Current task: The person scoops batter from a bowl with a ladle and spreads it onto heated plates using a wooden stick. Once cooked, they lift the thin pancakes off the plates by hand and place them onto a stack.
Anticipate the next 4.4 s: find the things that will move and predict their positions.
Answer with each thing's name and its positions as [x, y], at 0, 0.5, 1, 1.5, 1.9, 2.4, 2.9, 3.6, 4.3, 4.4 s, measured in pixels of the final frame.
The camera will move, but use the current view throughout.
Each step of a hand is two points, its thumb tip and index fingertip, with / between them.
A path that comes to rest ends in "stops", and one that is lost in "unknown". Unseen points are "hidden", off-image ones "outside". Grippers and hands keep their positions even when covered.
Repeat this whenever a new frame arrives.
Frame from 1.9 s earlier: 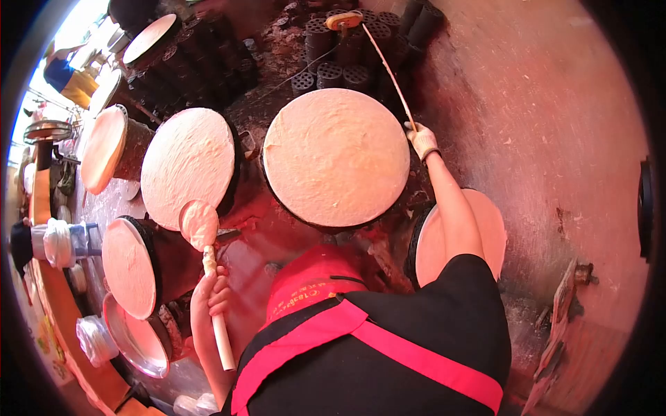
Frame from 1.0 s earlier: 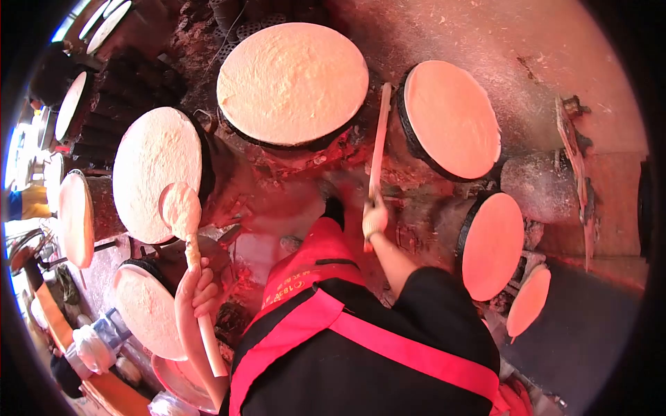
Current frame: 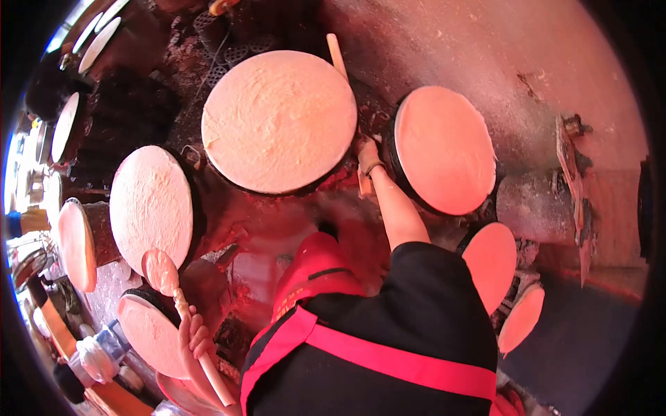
ladle with pale handle: [182, 307] [181, 315] [175, 357] [192, 397] outside outside outside outside [216, 414] [210, 406]
long flat wooden stick: [352, 109] [372, 235] [227, 208] [101, 287] [108, 301] [79, 337] [68, 332] [96, 350] [187, 403] [185, 401]
thin round pancake: [153, 335] [153, 335] [153, 335] [153, 335] [153, 335] [141, 315] [77, 251] stops
left hand: [182, 317]/[189, 308] [179, 321]/[187, 318] [179, 360]/[181, 354] [193, 398]/[192, 391] outside outside outside outside [214, 413]/[216, 411] [210, 407]/[212, 406]
right hand: [357, 138]/[352, 136] [380, 285]/[375, 291] [282, 282]/[287, 277] [132, 275]/[139, 272] [118, 300]/[125, 297] [90, 327]/[90, 322] [45, 294]/[44, 292] [100, 338]/[97, 327] [182, 399]/[181, 398] [183, 402]/[180, 398]

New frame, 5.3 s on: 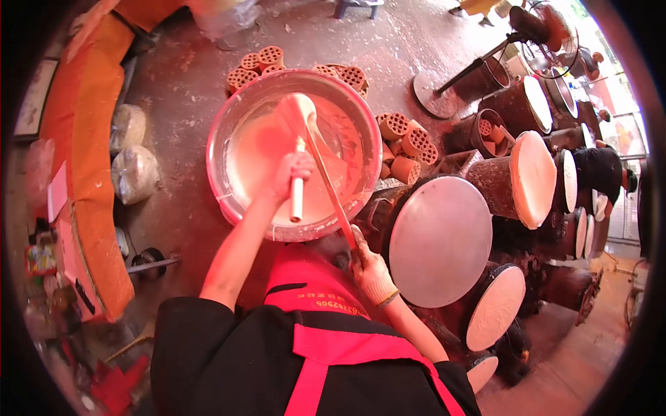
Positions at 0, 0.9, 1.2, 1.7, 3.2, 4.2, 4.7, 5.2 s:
ladle with pale handle: [300, 146] [187, 181] [226, 181] [256, 190] [468, 267] [547, 332] [365, 267] [346, 254]
long flat wooden stick: [333, 196] [288, 192] [412, 265] [456, 290] [491, 286] [473, 302] [468, 277] [467, 270]
left hand: [305, 153]/[297, 158] [195, 164]/[190, 172] [232, 196]/[226, 198] [258, 192]/[254, 196] [458, 275]/[463, 263] [565, 325]/[560, 331] [369, 286]/[365, 282] [353, 270]/[350, 271]
right hand: [354, 255]/[357, 226] [333, 270]/[323, 251] [382, 339]/[400, 331] [412, 340]/[431, 329] [464, 348]/[471, 333] [459, 320]/[462, 307] [457, 285]/[456, 277] [451, 283]/[453, 275]

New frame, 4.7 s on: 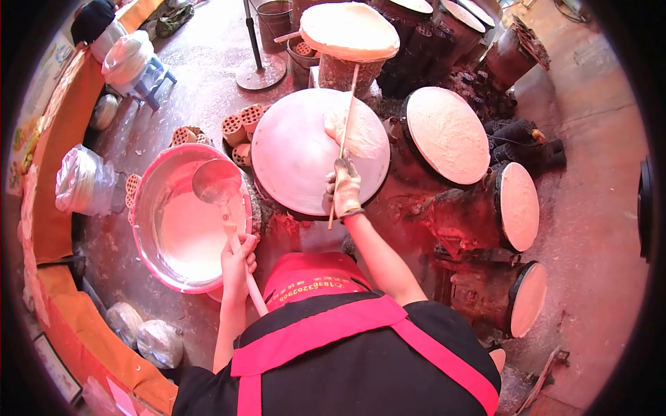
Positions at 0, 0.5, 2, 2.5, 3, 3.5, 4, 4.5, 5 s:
ladle with pale handle: [231, 231] [222, 237] [291, 285] [294, 293] [248, 277] [219, 329] [236, 319] [273, 299] [315, 270]
long flat wooden stick: [343, 144] [337, 142] [335, 141] [354, 164] [379, 204] [264, 189] [328, 204] [356, 202] [362, 174]
left hand: [251, 238]/[249, 239] [239, 241]/[240, 243] [316, 279]/[307, 274] [320, 289]/[311, 285] [269, 285]/[266, 276] [240, 334]/[236, 326] [259, 325]/[255, 315] [299, 306]/[293, 295] [339, 275]/[335, 270]
right hand: [340, 159]/[339, 156] [335, 164]/[336, 158] [372, 149]/[360, 150] [415, 165]/[400, 164] [427, 238]/[415, 232] [261, 206]/[259, 207] [330, 211]/[321, 213] [365, 218]/[354, 223] [374, 192]/[367, 185]

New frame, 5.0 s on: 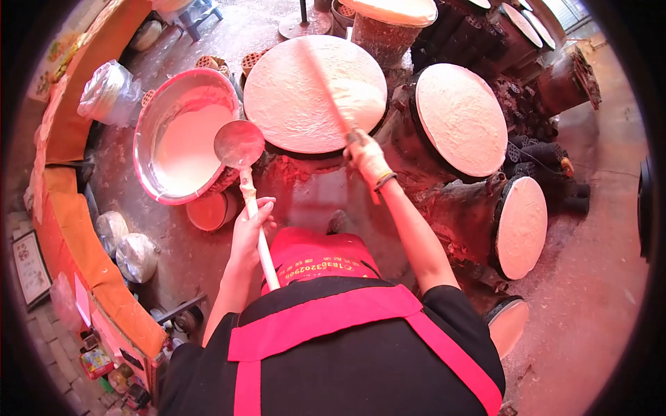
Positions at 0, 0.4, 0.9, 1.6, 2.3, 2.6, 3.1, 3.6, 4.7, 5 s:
ladle with pale handle: [249, 192] [265, 176] [277, 139] [250, 158] [376, 222] [497, 307] [539, 321] [539, 347] [515, 390] [502, 376]
long flat wooden stick: [338, 116] [332, 115] [357, 129] [304, 159] [468, 250] [522, 300] [539, 297] outside outside [440, 415]
thin round pancake: [507, 328] [507, 328] [507, 328] [507, 328] [507, 328] [507, 328] [498, 338] outside outside outside
left hand: [271, 206]/[272, 201] [270, 187]/[276, 187] [285, 144]/[281, 147] [250, 159]/[253, 168] [370, 219]/[374, 232] [494, 299]/[497, 315] [540, 317]/[535, 327] [540, 345]/[536, 349] [519, 387]/[513, 392] [499, 378]/[498, 376]
right hand: [345, 138]/[343, 131] [342, 154]/[342, 143] [356, 177]/[360, 164] [314, 213]/[319, 196] [429, 276]/[428, 273] [489, 328]/[487, 331] [516, 314]/[517, 316] outside outside outside/[432, 406]

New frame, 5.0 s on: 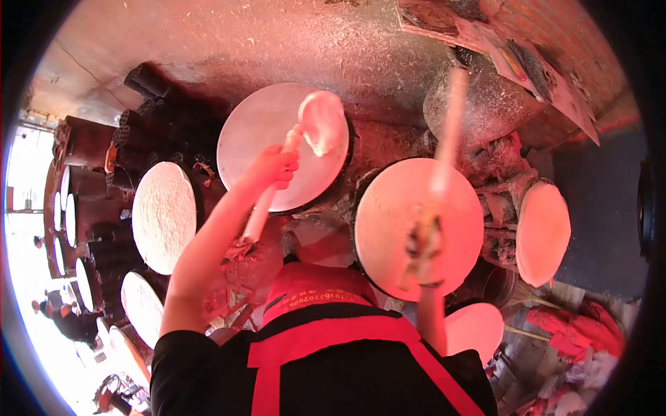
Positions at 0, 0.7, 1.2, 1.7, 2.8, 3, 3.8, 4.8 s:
ladle with pale handle: [289, 148] [245, 96] [175, 180] [163, 201] [186, 229] [185, 232] [192, 242] [153, 265]
long flat wooden stick: [439, 182] [295, 163] [276, 147] [268, 157] [267, 156] [305, 150] [294, 180] [216, 182]
left hand: [295, 155]/[296, 155] [232, 100]/[237, 96] [182, 187]/[181, 195] [174, 205]/[171, 211] [197, 233]/[204, 228] [195, 233]/[202, 227] [204, 248]/[214, 243] [159, 274]/[167, 269]
right hand: [440, 219]/[420, 216] [283, 177]/[299, 168] [265, 162]/[277, 155] [263, 178]/[273, 169] [304, 179]/[298, 170] [330, 165]/[324, 160] [354, 195]/[342, 186] [209, 202]/[218, 192]

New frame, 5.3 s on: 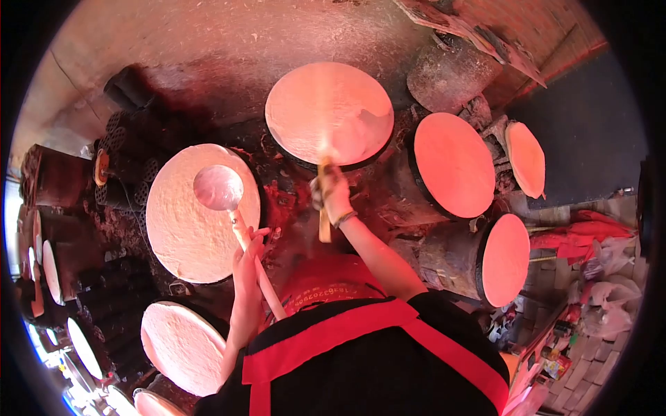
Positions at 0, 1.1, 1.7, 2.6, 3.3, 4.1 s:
ladle with pale handle: [240, 229] [336, 193] [328, 177] [330, 145] [309, 213] [375, 151]
long flat wooden stick: [325, 161] [363, 116] [370, 127] [387, 159] [360, 170] [423, 160]
left hand: [256, 236]/[261, 229] [351, 198]/[352, 199] [336, 184]/[338, 184] [333, 147]/[333, 152] [314, 213]/[315, 215] [372, 151]/[380, 152]
right hand: [328, 169]/[323, 167] [389, 152]/[387, 137] [382, 160]/[380, 151] [392, 172]/[388, 163] [386, 202]/[384, 186] [448, 201]/[452, 182]

